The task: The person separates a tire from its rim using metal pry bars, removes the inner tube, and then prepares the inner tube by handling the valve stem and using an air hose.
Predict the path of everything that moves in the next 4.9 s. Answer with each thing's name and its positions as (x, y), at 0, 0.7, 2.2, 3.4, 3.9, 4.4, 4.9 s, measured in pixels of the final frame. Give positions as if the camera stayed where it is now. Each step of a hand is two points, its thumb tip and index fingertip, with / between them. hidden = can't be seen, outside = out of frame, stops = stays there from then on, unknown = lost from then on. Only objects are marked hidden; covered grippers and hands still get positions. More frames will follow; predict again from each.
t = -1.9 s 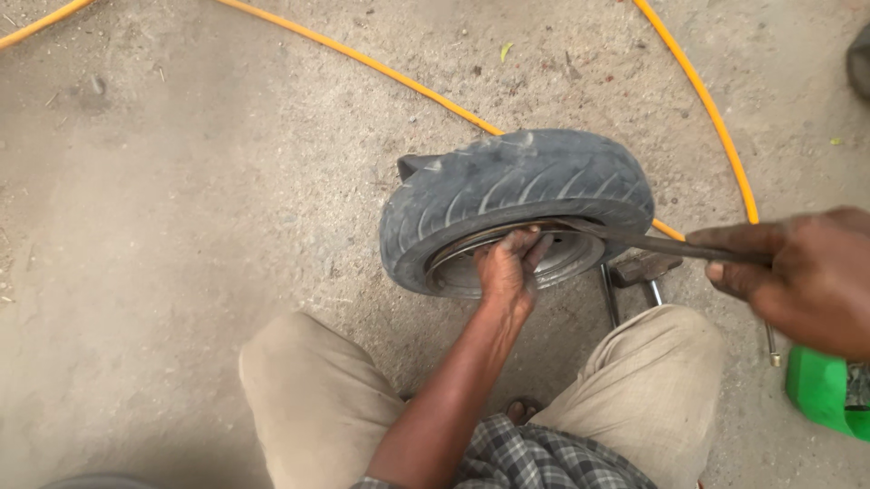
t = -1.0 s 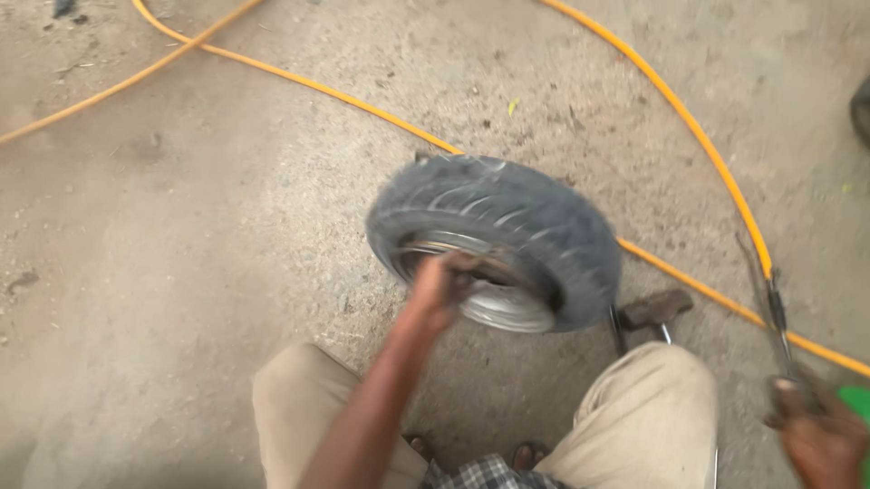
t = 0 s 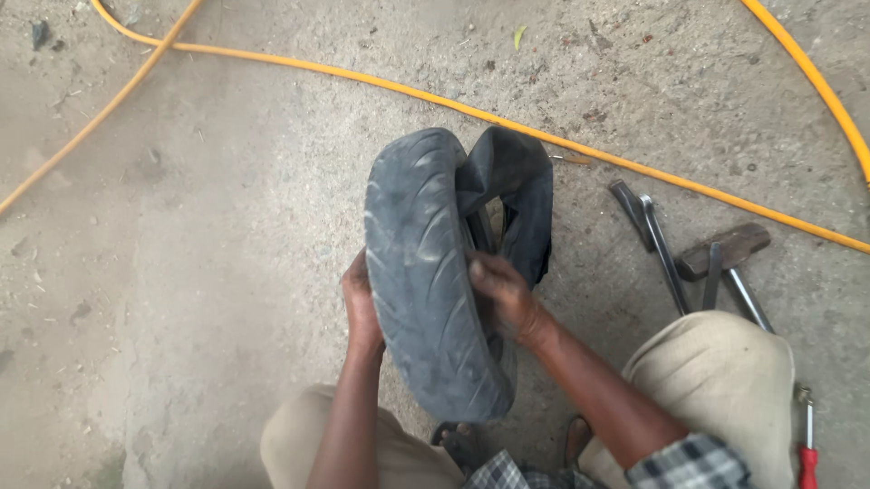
tire on metal rim: (430, 276) (424, 275) (418, 293) (460, 265) (477, 271) (418, 276) (442, 285)
black inner tube: (523, 211) (517, 212) hidden (532, 199) (527, 227) (580, 188) (536, 210)
left hand: (358, 256)/(392, 247) (376, 257)/(393, 245) (407, 246)/(401, 238) (416, 262)/(400, 237) (424, 265)/(416, 244) (309, 317)/(315, 301) (421, 356)/(443, 361)
right hand: (470, 268)/(432, 259) (482, 281)/(436, 279) (451, 275)/(449, 263) (473, 204)/(453, 204) (487, 157)/(502, 159) (592, 123)/(585, 127) (492, 245)/(492, 222)

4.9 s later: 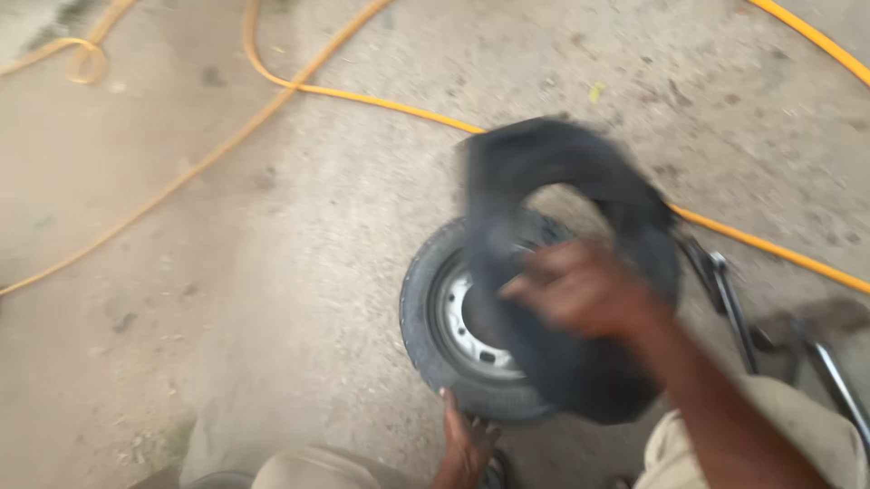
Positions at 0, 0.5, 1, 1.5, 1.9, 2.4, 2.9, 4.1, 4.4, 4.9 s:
tire on metal rim: (469, 323) (487, 300) stops
black inner tube: (571, 269) (491, 306) (482, 324) (448, 325) (468, 347) (473, 347) (427, 318) (478, 287) (485, 295) (503, 306)
curved black rubber piece: hidden hidden hidden hidden (563, 259) (632, 250) (675, 220) (604, 125) stops
left hand: (436, 392)/(459, 400) (451, 276)/(450, 273) (473, 251)/(484, 256) (484, 270)/(466, 270) (522, 303)/(512, 286) (500, 339)/(510, 314) (400, 275)/(419, 261) (399, 316)/(367, 319) (441, 313)/(400, 306) (455, 331)/(410, 323)
right hand: (520, 297)/(523, 273) (585, 261)/(626, 230) (524, 343)/(547, 309) (523, 302)/(540, 240) (547, 272)/(554, 269) (653, 205)/(659, 201) (737, 213)/(741, 208) (554, 259)/(586, 220) (561, 261)/(586, 238) (638, 214)/(640, 209)

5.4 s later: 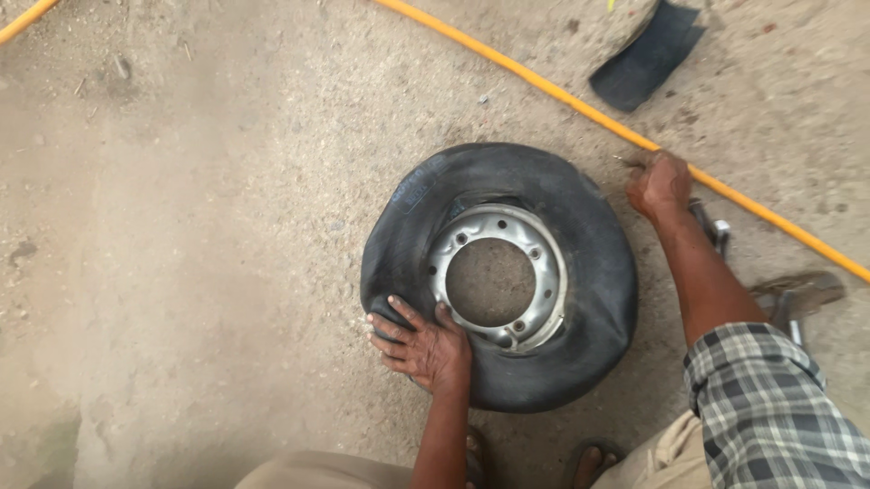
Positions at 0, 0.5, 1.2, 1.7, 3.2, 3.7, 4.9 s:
small yellow-handled valve tool: (631, 163) (558, 295) (538, 331) (524, 338) (513, 331) (505, 327) (519, 333)
left hand: (443, 308)/(390, 301) (436, 300)/(384, 292) (510, 362)/(496, 322) (502, 335)/(495, 316) (506, 345)/(506, 343) (509, 342)/(503, 341) (518, 332)/(506, 336)
right hand: (642, 173)/(634, 167) (569, 296)/(562, 287) (543, 326)/(537, 320) (536, 326)/(529, 322) (505, 336)/(488, 296) (503, 324)/(491, 296) (520, 312)/(517, 306)

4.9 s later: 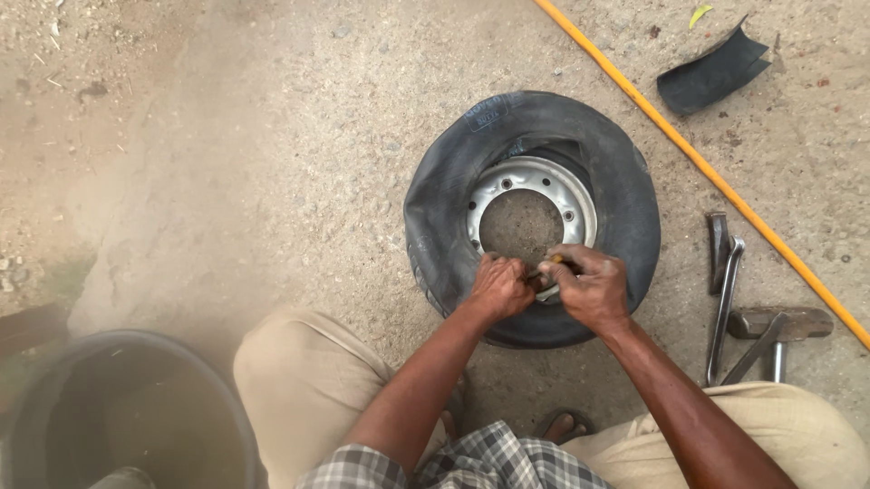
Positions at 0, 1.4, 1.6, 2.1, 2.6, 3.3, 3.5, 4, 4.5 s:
right hand: (552, 252)/(549, 247) (548, 252)/(550, 229) (549, 255)/(552, 230) (544, 255)/(549, 235) (539, 258)/(540, 234) (538, 256)/(534, 231) (542, 255)/(538, 226) (539, 246)/(532, 221) (538, 258)/(538, 238)

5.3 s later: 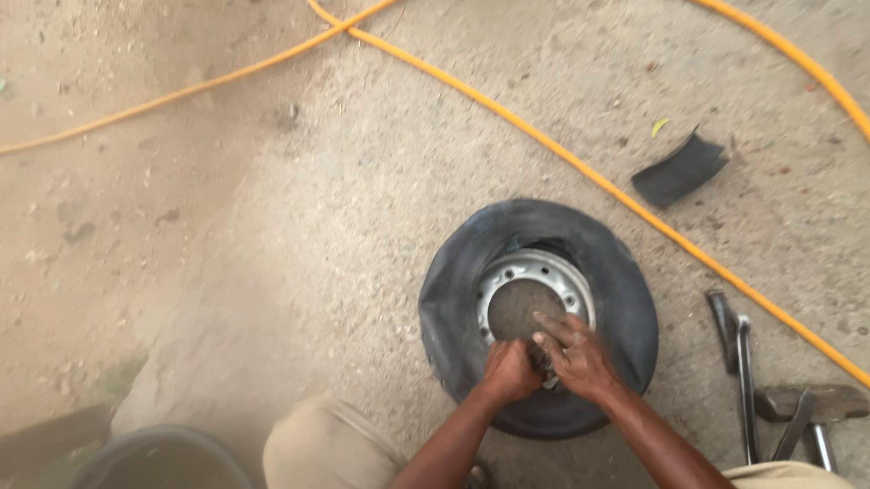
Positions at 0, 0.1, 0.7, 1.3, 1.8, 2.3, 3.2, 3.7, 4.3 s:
black inner tube: (538, 318) (538, 318) (543, 307) (542, 304) (543, 301) (539, 303) (516, 307) (495, 297) (501, 316)
small yellow-handled valve tool: (548, 348) (546, 347) hidden hidden (554, 327) (548, 330) (733, 283) (717, 392) (717, 392)
orange air hose with metal inflator: (856, 115) (856, 115) (856, 115) (856, 115) (856, 115) (856, 115) (856, 115) (856, 115) outside
left hand: (542, 372)/(531, 366) (540, 367)/(529, 362) (547, 360)/(533, 353) (550, 359)/(533, 352) (543, 350)/(533, 342) (544, 348)/(539, 345) (535, 374)/(519, 343) (501, 395)/(496, 357) (516, 388)/(498, 343)
right hand: (541, 337)/(538, 319) (545, 334)/(536, 316) (543, 332)/(541, 312) (545, 332)/(540, 311) (546, 330)/(550, 327) (539, 330)/(552, 328) (749, 286)/(755, 289) (866, 439)/outside outside

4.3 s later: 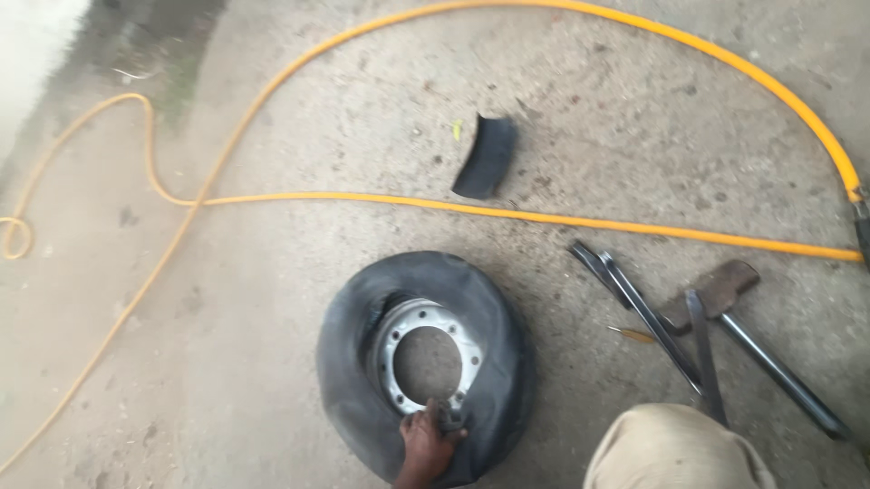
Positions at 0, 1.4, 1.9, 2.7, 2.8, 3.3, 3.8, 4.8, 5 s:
black inner tube: (424, 369) (439, 361) (434, 357) (430, 355) (431, 357) (430, 350) (434, 354) (425, 354) (431, 359)
orange air hose with metal inflator: (856, 198) (479, 296) (465, 276) (438, 344) (441, 344) (448, 370) (448, 366) (431, 370) (432, 379)
left hand: (465, 431)/(434, 395) (461, 422)/(459, 417) stops
right hand: (818, 354)/(854, 359) (446, 342)/(442, 308) (433, 313)/(433, 275) (415, 368)/(396, 365) (417, 366)/(399, 364) (410, 382)/(403, 373) (412, 379)/(401, 374) (398, 384)/(389, 380) (397, 390)/(389, 386)

